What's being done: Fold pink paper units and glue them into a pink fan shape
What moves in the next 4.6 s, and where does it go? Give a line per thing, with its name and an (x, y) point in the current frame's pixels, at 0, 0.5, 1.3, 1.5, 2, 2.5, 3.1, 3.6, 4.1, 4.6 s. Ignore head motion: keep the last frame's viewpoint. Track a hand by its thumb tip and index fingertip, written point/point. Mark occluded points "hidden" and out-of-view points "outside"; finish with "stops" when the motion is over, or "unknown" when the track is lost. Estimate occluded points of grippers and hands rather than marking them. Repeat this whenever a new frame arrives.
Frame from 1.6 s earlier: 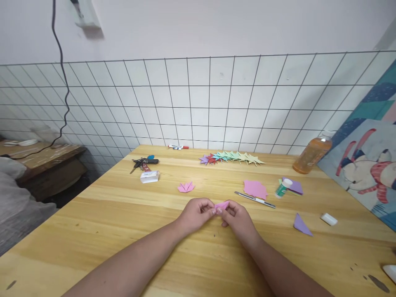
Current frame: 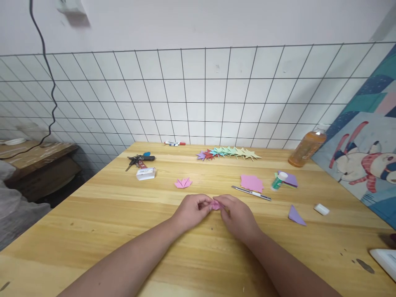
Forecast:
left hand: (213, 207)/(215, 207) (214, 201)/(214, 201) (214, 205)/(214, 204) (214, 206)/(214, 205) (218, 209)/(218, 201) (217, 205)/(216, 200) (218, 206)/(216, 200) (218, 207)/(216, 200) (217, 207)/(215, 198) (214, 201)/(214, 193)
right hand: (223, 207)/(213, 200) (225, 202)/(218, 193) (222, 206)/(218, 206) (221, 207)/(218, 207) (219, 205)/(218, 192) (220, 203)/(215, 198) (218, 204)/(216, 201) stops

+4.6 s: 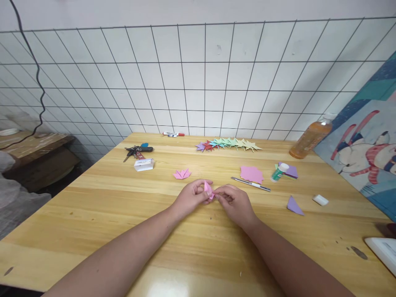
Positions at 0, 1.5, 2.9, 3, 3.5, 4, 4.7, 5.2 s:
pink folded paper unit: (209, 191) (214, 191) (213, 190) (213, 195) (215, 192) (216, 198) (214, 193) (212, 194)
left hand: (213, 192)/(213, 184) (211, 197)/(209, 203) (211, 191)/(208, 195) (212, 194)/(209, 198) (215, 191)/(215, 193) (216, 195)/(215, 195) (213, 192)/(210, 191) (213, 192)/(212, 190)
right hand: (219, 196)/(213, 193) (221, 188)/(221, 190) (221, 191)/(219, 187) (219, 195)/(216, 182) (219, 189)/(214, 186) (219, 188)/(217, 188) (218, 192)/(213, 188) (222, 192)/(215, 185)

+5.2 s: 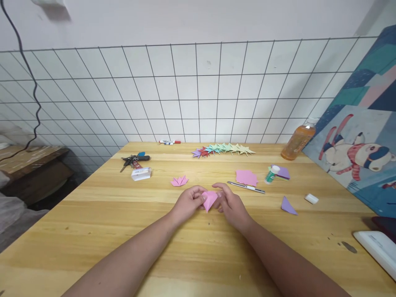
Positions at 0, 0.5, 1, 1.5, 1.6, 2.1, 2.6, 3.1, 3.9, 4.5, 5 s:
left hand: (210, 196)/(209, 195) (210, 197)/(209, 193) (210, 199)/(209, 196) (210, 198)/(209, 195) (210, 198)/(208, 195) (211, 199)/(209, 196) (211, 199)/(209, 196) (214, 204)/(210, 194) stops
right hand: (219, 197)/(212, 190) (218, 200)/(211, 198) (215, 201)/(211, 191) (214, 200)/(212, 197) (215, 200)/(212, 198) (215, 200)/(209, 198) (214, 202)/(212, 199) (215, 199)/(211, 198) (214, 200)/(211, 194) (214, 201)/(210, 199) (215, 202)/(210, 201)

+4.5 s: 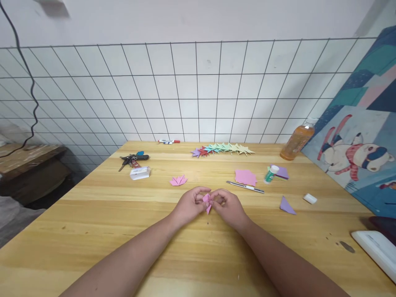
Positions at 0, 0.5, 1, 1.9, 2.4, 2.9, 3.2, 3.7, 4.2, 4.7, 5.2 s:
pink folded paper unit: (207, 202) (207, 201) (209, 197) (210, 198) (212, 194) (214, 190) (213, 192) (214, 197) (209, 201) (206, 195) (205, 193)
left hand: (213, 203)/(211, 192) (211, 204)/(210, 190) (212, 199)/(212, 198) (213, 200)/(213, 205) (213, 202)/(212, 208) (206, 193)/(209, 197) (209, 196)/(207, 203) (210, 201)/(209, 209) (211, 204)/(209, 207) (209, 198)/(208, 201) (209, 196)/(208, 199)
right hand: (213, 201)/(209, 199) (214, 201)/(209, 201) (211, 197)/(212, 198) (213, 196)/(213, 193) (216, 192)/(220, 199) (218, 190)/(222, 197) (215, 193)/(217, 195) (217, 190)/(217, 196) (213, 198)/(213, 192) (215, 200)/(212, 193) (215, 199)/(209, 193)

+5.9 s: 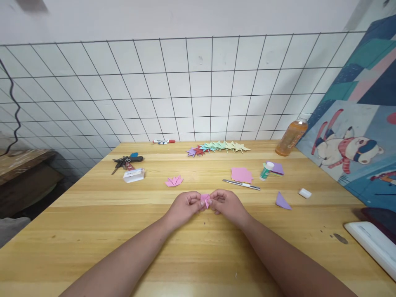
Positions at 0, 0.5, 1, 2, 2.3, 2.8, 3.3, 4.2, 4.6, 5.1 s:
left hand: (207, 202)/(207, 205) (208, 203)/(205, 206) (208, 208)/(201, 211) (205, 201)/(204, 198) (207, 203)/(206, 200) (208, 204)/(207, 203) (208, 203)/(206, 202) (209, 204)/(205, 204) (210, 205)/(209, 202) (208, 205)/(205, 204)
right hand: (208, 201)/(210, 200) (209, 200)/(209, 203) (216, 206)/(204, 188) (209, 204)/(201, 195) (210, 200)/(205, 198) (208, 201)/(206, 201) (207, 199)/(207, 198) (205, 201)/(208, 201) (207, 199)/(208, 200) (207, 198)/(208, 199)

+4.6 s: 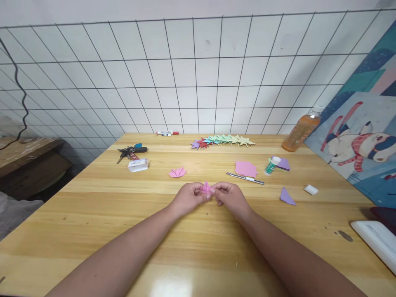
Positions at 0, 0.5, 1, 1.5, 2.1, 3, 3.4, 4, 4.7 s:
pink folded paper unit: (207, 190) (207, 190) (206, 190) (207, 191) (208, 191) (213, 193) (230, 183) stops
pink folded paper fan piece: (178, 172) (178, 172) (178, 172) (178, 172) (178, 172) (178, 172) (178, 173) (192, 178) (216, 198)
green and white glue stick: (272, 165) (272, 165) (272, 165) (272, 165) (272, 165) (272, 165) (272, 165) (271, 166) (234, 183)
left hand: (213, 197)/(212, 194) (211, 196)/(208, 196) (211, 195)/(210, 194) (211, 198)/(208, 199) (212, 197)/(210, 203) (213, 202)/(211, 204) (170, 178)/(176, 177) (191, 187)/(194, 182) (211, 229)/(221, 203)

